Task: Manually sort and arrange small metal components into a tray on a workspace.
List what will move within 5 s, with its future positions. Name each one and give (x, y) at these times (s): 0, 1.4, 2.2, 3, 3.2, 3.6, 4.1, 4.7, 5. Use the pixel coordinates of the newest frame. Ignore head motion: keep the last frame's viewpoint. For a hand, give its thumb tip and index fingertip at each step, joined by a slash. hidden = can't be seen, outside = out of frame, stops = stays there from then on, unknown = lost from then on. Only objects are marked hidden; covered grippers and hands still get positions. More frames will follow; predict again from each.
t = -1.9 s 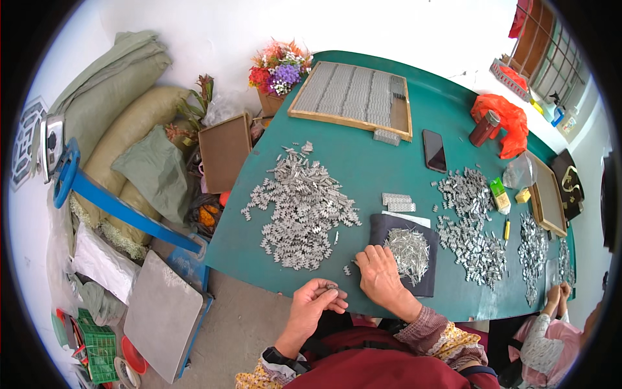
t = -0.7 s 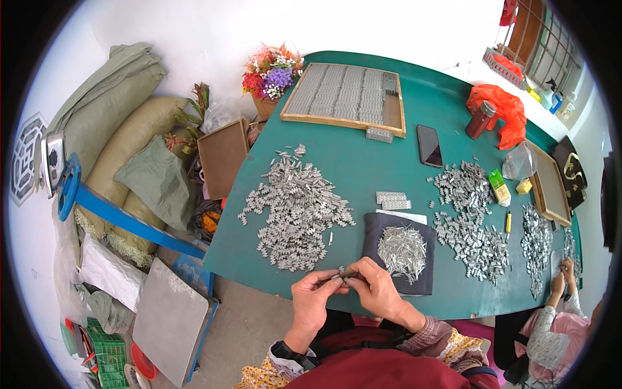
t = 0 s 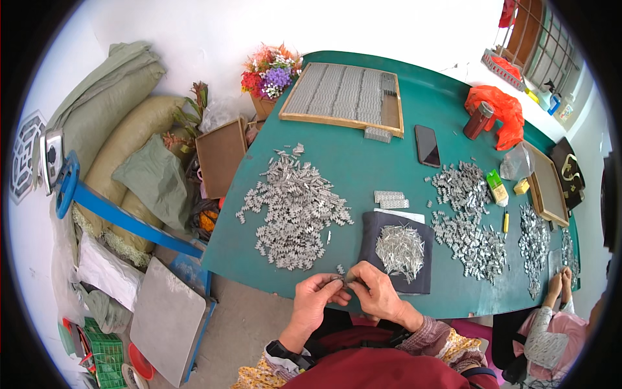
metal watch band segment: (339, 280) (315, 283) (315, 283) (323, 282) (324, 282) (313, 283) (306, 283) (316, 281) (328, 280)
small metal band link: hidden hidden hidden hidden hidden hidden (326, 261) (328, 279) (339, 279)
left hand: (337, 281)/(341, 278) (322, 284)/(325, 280) (323, 285)/(324, 280) (327, 283)/(331, 279) (328, 284)/(333, 280) (319, 284)/(323, 280) (312, 282)/(316, 281) (321, 281)/(323, 279) (332, 282)/(335, 279)
right hand: (353, 284)/(353, 278) (352, 272)/(347, 267) (347, 273)/(338, 267) (341, 281)/(341, 274) (340, 282)/(340, 275) (335, 276)/(329, 270) (336, 262)/(333, 258) (335, 280)/(337, 273) (345, 282)/(345, 274)

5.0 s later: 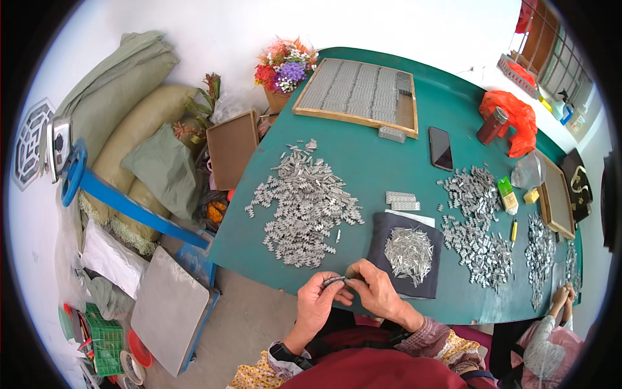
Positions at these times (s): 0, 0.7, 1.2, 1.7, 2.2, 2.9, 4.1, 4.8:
metal watch band segment: (334, 279) (366, 277) (364, 273) (360, 277) (365, 277) (378, 285) stops
thin metal pin: hidden hidden hidden hidden (405, 264) (391, 276) hidden hidden
left hand: (339, 282)/(342, 279) (371, 280)/(374, 279) (371, 276)/(371, 276) (367, 280)/(369, 278) (371, 279)/(373, 279) (384, 288)/(385, 287) (378, 290)/(379, 290) unknown
right hand: (352, 282)/(353, 274) (382, 281)/(384, 277) (404, 273)/(403, 267) (400, 267)/(405, 266) (408, 267)/(409, 265) (394, 279)/(396, 277) (399, 283)/(394, 274) (392, 280)/(391, 277)

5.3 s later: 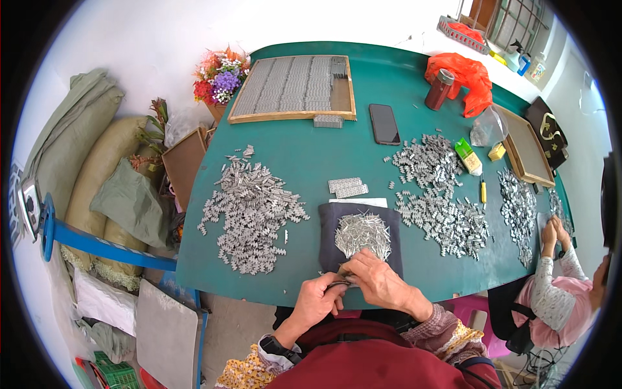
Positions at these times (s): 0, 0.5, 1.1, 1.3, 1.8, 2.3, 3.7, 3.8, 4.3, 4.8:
left hand: (342, 286)/(347, 284) (346, 291)/(351, 290) (344, 291)/(348, 293) (347, 294)/(351, 296) (346, 297)/(347, 298) (345, 296)/(347, 297) unknown
right hand: (354, 278)/(347, 271) (354, 283)/(348, 276) (354, 298)/(346, 290) (362, 307)/(350, 297) (366, 265)/(356, 260) (351, 263)/(350, 259) (351, 275)/(349, 274) (350, 276)/(349, 276) (353, 281)/(353, 279) (361, 283)/(361, 273)

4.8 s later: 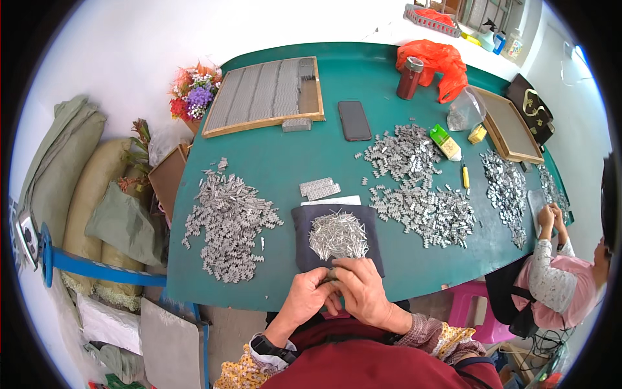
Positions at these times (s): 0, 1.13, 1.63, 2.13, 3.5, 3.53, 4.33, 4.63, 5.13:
metal watch band segment: (328, 279) hidden hidden hidden (360, 285) stops
left hand: (336, 281)/(340, 283) (364, 274)/(367, 277) (351, 285)/(353, 284) (352, 284)/(358, 278) (357, 283)/(365, 277) (357, 284)/(364, 279) (357, 286)/(361, 287) stops
right hand: (340, 283)/(338, 273) (362, 295)/(360, 281) (435, 387)/(425, 369) (391, 331)/(387, 320) (373, 282)/(370, 272) (373, 283)/(370, 272) (370, 285)/(367, 275) (368, 284)/(368, 269) (365, 289)/(360, 274)

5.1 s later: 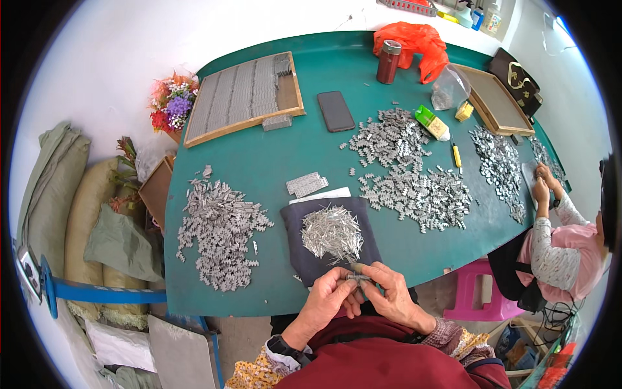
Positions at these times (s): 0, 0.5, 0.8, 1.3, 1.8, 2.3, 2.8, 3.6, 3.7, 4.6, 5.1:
metal watch band segment: (357, 278) (355, 277) (358, 275) (332, 276) (327, 272) (336, 272) (350, 271) (364, 263) stops
left hand: (353, 280)/(356, 282) (355, 279)/(359, 276) (356, 282)/(361, 274) (342, 280)/(339, 264) (337, 277)/(335, 268) (344, 277)/(348, 272) (353, 272)/(358, 268) (373, 266)/(374, 263) stops
right hand: (364, 282)/(358, 268) (366, 279)/(359, 263) (370, 280)/(366, 256) (386, 246)/(383, 234) (391, 229)/(389, 215) (389, 234)/(386, 217) (398, 242)/(393, 234) (400, 252)/(405, 244) (399, 259)/(403, 251) (400, 259)/(401, 253) (398, 250)/(401, 244)

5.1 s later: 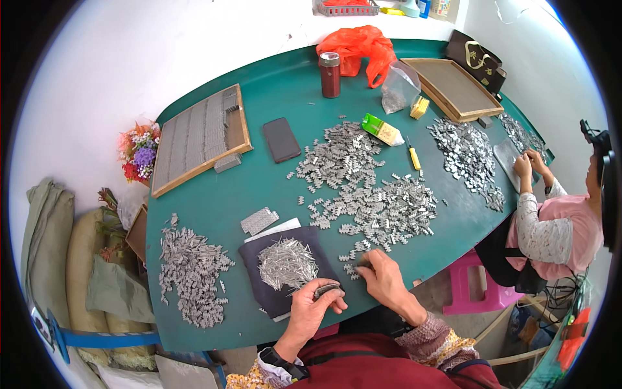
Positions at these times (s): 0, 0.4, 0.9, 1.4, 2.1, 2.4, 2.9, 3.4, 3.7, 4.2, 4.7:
small metal band link: (355, 275) (345, 289) (349, 285) (345, 289) hidden hidden hidden hidden hidden hidden hidden
small metal band link: hidden (350, 274) (350, 274) (350, 274) (350, 274) (350, 274) (353, 278) (348, 287) (341, 295) (339, 293) hidden
right hand: (361, 270)/(363, 265) (348, 291)/(351, 286) (356, 288)/(356, 284) (347, 293)/(351, 286) (354, 294)/(355, 291) (366, 278)/(367, 273) (362, 279)/(364, 274) (359, 287)/(364, 284) (351, 292)/(355, 289) (349, 293)/(353, 291) (345, 296)/(348, 294)

